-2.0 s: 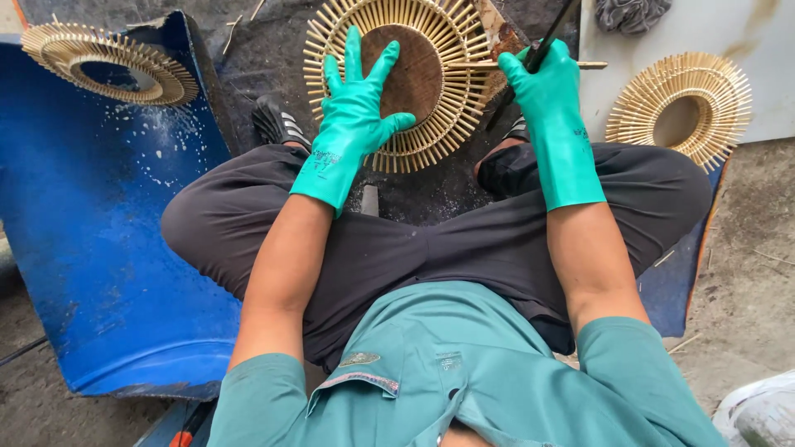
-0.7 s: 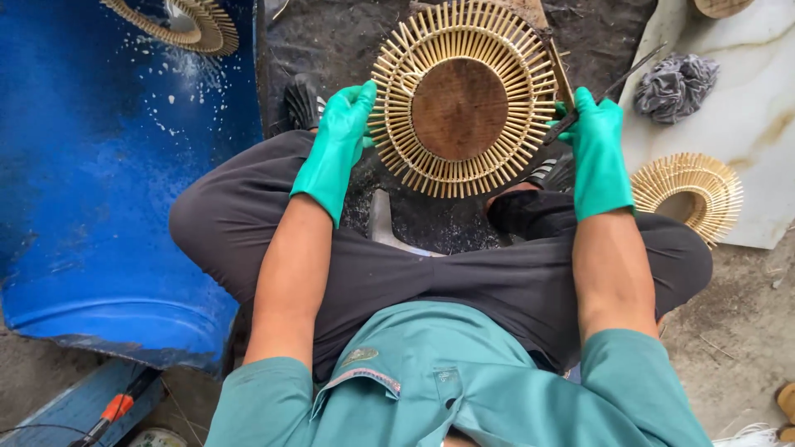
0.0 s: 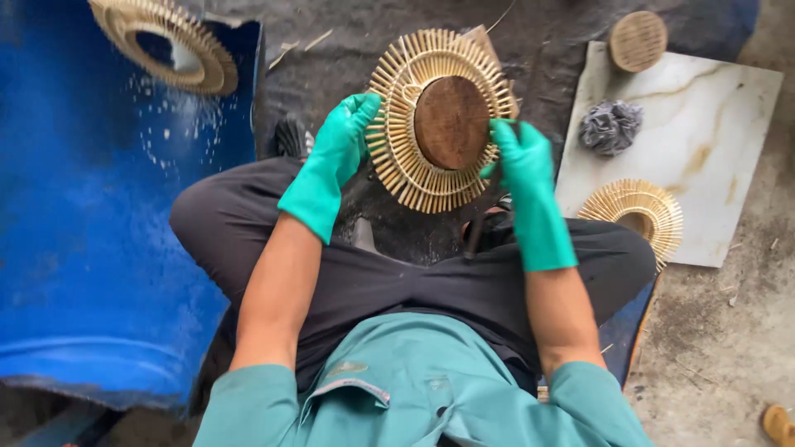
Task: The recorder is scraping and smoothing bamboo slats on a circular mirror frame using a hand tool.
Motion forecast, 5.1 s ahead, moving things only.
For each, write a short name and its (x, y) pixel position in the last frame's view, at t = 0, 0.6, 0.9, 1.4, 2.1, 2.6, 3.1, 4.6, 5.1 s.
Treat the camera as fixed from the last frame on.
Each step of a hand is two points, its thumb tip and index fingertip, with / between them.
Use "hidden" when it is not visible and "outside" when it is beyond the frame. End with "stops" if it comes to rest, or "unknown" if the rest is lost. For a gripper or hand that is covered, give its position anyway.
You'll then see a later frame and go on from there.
round bamboo-spoke frame with wooden center disc: (441, 122) (571, 178) (465, 135) (425, 131) (426, 122) (427, 125) (438, 121) (442, 108) (442, 112)
long dark metal rod tool: (507, 151) (527, 186) (538, 204) (496, 275) (492, 236) (486, 234) (496, 234) stops
left hand: (374, 94)/(381, 98) (552, 194)/(559, 155) (465, 139)/(463, 115) (439, 170)/(452, 94) (435, 168)/(465, 93) (443, 165)/(470, 105) (458, 166)/(479, 85) (456, 156)/(484, 86) (460, 153)/(483, 84)
right hand: (497, 122)/(497, 125) (577, 170)/(556, 147) (586, 167)/(563, 153) (544, 231)/(546, 202) (501, 206)/(503, 191) (497, 196)/(497, 181) (510, 198)/(513, 182) (510, 188)/(511, 173) (510, 190)/(510, 175)

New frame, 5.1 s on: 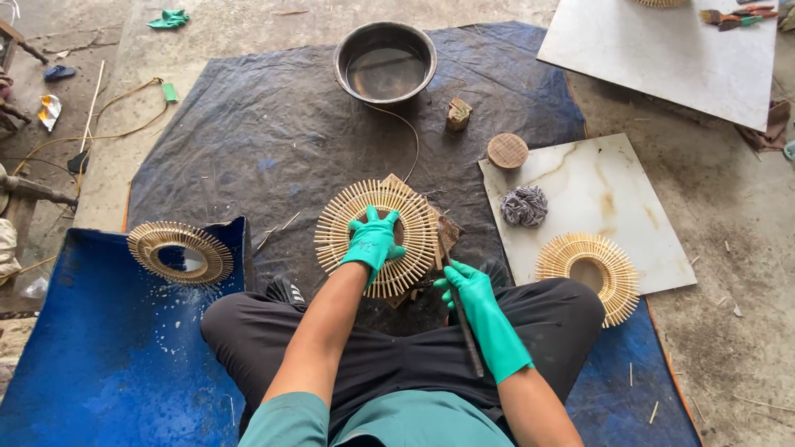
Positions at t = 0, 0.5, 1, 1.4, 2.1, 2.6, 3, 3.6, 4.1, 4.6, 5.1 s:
long dark metal rod tool: (460, 304) (462, 299) (464, 305) (462, 306) (461, 297) (461, 293) (463, 297) (462, 293) (456, 288) stops
left hand: (401, 257)/(396, 213) (399, 262)/(401, 217) (405, 258)/(400, 221) (401, 263)/(397, 216) (400, 258)/(390, 214) (397, 259)/(388, 212) stops

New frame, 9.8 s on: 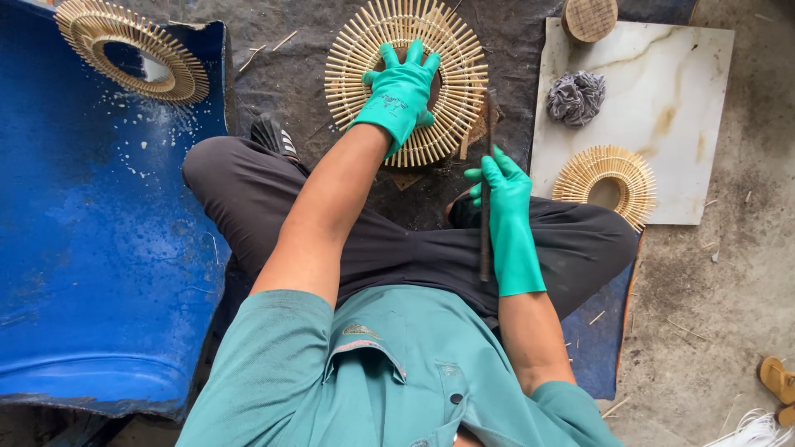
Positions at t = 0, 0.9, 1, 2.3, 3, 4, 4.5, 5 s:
left hand: (428, 129)/(437, 56) (427, 126)/(447, 67) (428, 127)/(443, 60) (414, 136)/(444, 59) (425, 109)/(411, 41) (422, 112)/(412, 48) (433, 124)/(425, 57) (425, 131)/(431, 64)

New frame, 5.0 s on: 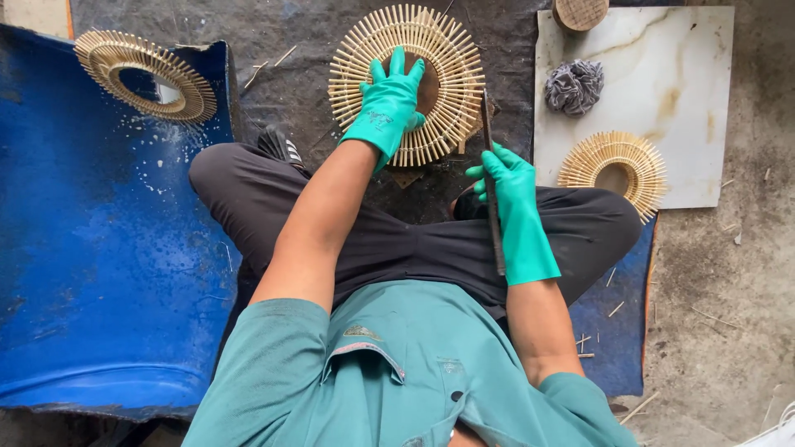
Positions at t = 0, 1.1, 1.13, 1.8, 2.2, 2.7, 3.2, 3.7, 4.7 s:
left hand: (420, 126)/(422, 59) (421, 125)/(430, 72) (423, 123)/(430, 73) (420, 130)/(419, 61) (422, 125)/(423, 64) (422, 124)/(422, 63) (415, 129)/(423, 68) (421, 121)/(399, 58) (411, 114)/(392, 85)

